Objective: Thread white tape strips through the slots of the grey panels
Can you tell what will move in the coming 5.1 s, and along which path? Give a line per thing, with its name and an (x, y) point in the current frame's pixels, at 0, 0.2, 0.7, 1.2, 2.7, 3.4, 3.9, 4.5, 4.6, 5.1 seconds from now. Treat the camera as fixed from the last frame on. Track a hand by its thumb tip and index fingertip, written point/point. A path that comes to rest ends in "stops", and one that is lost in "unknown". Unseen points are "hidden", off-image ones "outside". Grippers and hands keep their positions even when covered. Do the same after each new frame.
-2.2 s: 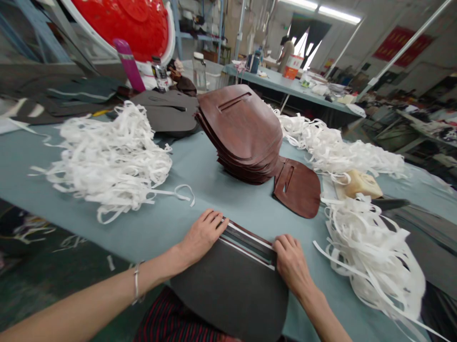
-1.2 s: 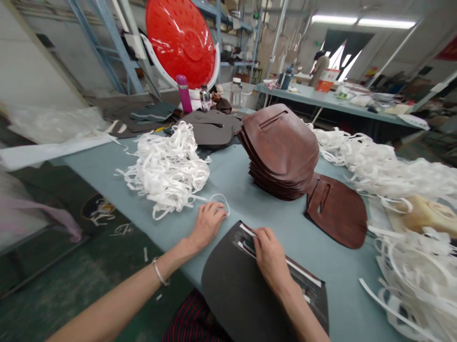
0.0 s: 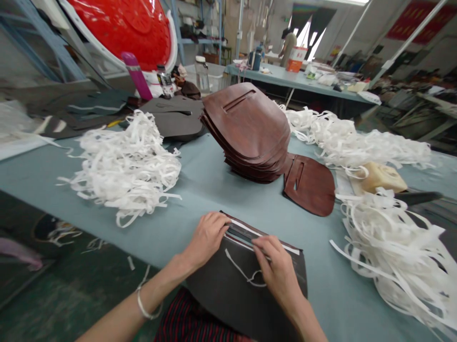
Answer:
grey slotted panel with brown leather face: (243, 280) (245, 281) (244, 279) (245, 280) (230, 231) (243, 237) (244, 214) stops
white tape strip: (244, 273) (244, 273) (244, 273) (244, 273) (281, 284) (262, 291) (261, 280) (265, 282) (253, 281) (240, 245)
left hand: (227, 227)/(232, 224) (230, 232)/(238, 226) (228, 234)/(236, 226) (228, 233)/(238, 222) (223, 213)/(242, 213) (248, 249)/(255, 228) (258, 261)/(255, 277) (237, 263)/(235, 274) (231, 256)/(229, 266) (230, 240)/(228, 246)
right hand: (255, 249)/(249, 246) (246, 223)/(243, 224) (245, 219)/(242, 221) (244, 234)/(240, 230) (277, 289)/(275, 293) (270, 291)/(267, 293) (264, 274)/(256, 276) (256, 253)/(244, 253) (249, 265)/(243, 273) (260, 248)/(262, 259)

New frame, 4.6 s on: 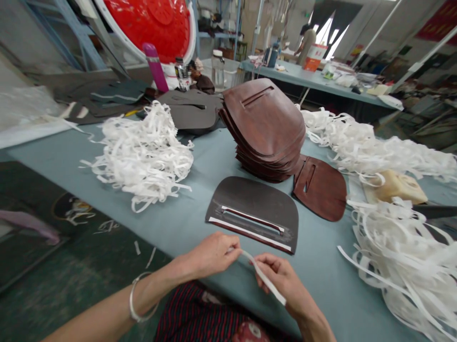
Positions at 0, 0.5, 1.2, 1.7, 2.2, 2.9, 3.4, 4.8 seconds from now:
white tape strip: (263, 276) (250, 240) (245, 231) (246, 228) (246, 228) (249, 228) (242, 221) (258, 236)
left hand: (240, 250)/(237, 259) (240, 234)/(237, 240) (218, 211)/(219, 216) (217, 209)/(217, 213) (217, 210)/(216, 214) (212, 228)/(233, 218) (225, 226)/(234, 214) (224, 216)/(226, 205)
right hand: (258, 260)/(250, 268) (269, 245)/(270, 256) (272, 246)/(277, 255) (276, 241)/(279, 250) (276, 241)/(278, 248) (281, 246)/(280, 249) (266, 239)/(258, 233) (235, 219)/(229, 215)

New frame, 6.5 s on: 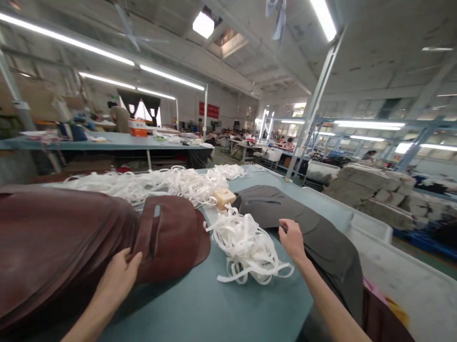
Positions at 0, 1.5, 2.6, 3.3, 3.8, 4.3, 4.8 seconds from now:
grey slotted panel with brown leather face: (275, 209) outside outside outside outside stops
white tape strip: hidden hidden hidden hidden (222, 283) (202, 325) outside
looped white tape strip: hidden hidden hidden hidden hidden (196, 324) outside
left hand: (139, 252)/(134, 250) outside unknown
right hand: (282, 230)/(278, 224) outside/(166, 331) outside outside (235, 285)/(226, 277) (254, 266)/(250, 267) (206, 326)/(200, 328)

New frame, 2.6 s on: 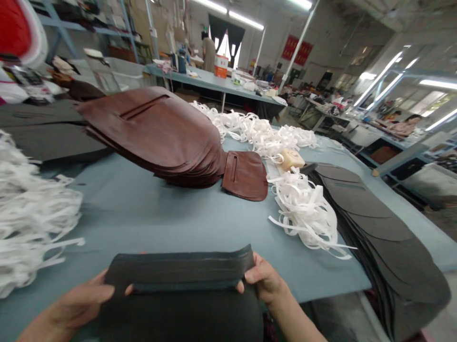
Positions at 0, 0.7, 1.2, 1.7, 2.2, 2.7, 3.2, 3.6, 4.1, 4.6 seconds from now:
grey slotted panel with brown leather face: (182, 302) (190, 281) (191, 288) stops
white tape strip: hidden hidden (286, 222) (262, 237) (238, 236) (207, 244) (200, 238) stops
looped white tape strip: hidden hidden hidden (279, 234) (259, 266) (259, 263) (259, 258) stops
right hand: (248, 277)/(238, 278) (240, 259)/(241, 244) (298, 231)/(291, 221) (310, 229)/(303, 227) (263, 239)/(257, 238) (241, 245)/(240, 250) (235, 237)/(236, 244) (239, 237)/(238, 243) (240, 235)/(240, 240) (266, 228)/(266, 229)

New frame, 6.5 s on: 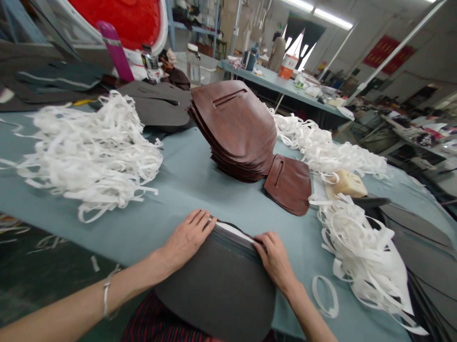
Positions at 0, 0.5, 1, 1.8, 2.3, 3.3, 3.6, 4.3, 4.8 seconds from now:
grey slotted panel with brown leather face: (218, 283) (219, 281) (214, 278) (215, 276) (213, 277) (213, 276) (211, 281) (218, 262) (221, 270)
left hand: (203, 229)/(216, 220) (207, 235)/(218, 222) (206, 228)/(219, 217) (214, 233)/(225, 222) (226, 239)/(232, 232) (246, 254)/(250, 241) (224, 233)/(235, 225) (190, 222)/(201, 210) (126, 195)/(129, 180)
right hand: (257, 243)/(255, 241) (259, 237)/(253, 236) (248, 231)/(243, 228) (239, 234)/(230, 227) (256, 241)/(248, 242) (265, 260)/(257, 253) (252, 246)/(245, 236) (247, 239)/(253, 238) (147, 178)/(150, 188)

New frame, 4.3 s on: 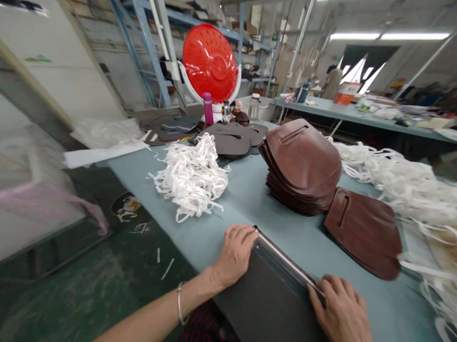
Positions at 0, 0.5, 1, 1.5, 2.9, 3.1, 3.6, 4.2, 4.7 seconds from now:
grey slotted panel with brown leather face: (271, 299) (275, 311) (275, 311) (275, 311) (275, 311) (275, 311) (275, 311) (274, 307) (270, 302)
white tape strip: hidden (216, 206) (254, 262) (284, 288) (289, 281) (292, 283) (284, 276) (276, 265) (272, 260)
left hand: (250, 244)/(260, 235) (207, 208)/(211, 197) (254, 238)/(260, 232) (258, 258)/(257, 265) (257, 254)/(261, 253) (250, 264)/(268, 258) (267, 282)/(288, 277) (257, 250)/(254, 229) (253, 246)/(256, 240)
right hand: (308, 284)/(314, 286) (221, 197)/(222, 206) (269, 272)/(262, 278) (319, 317)/(317, 328) (333, 324)/(329, 333) (335, 326)/(330, 333) (324, 321)/(316, 304) (294, 285)/(287, 277) (292, 285)/(292, 289)

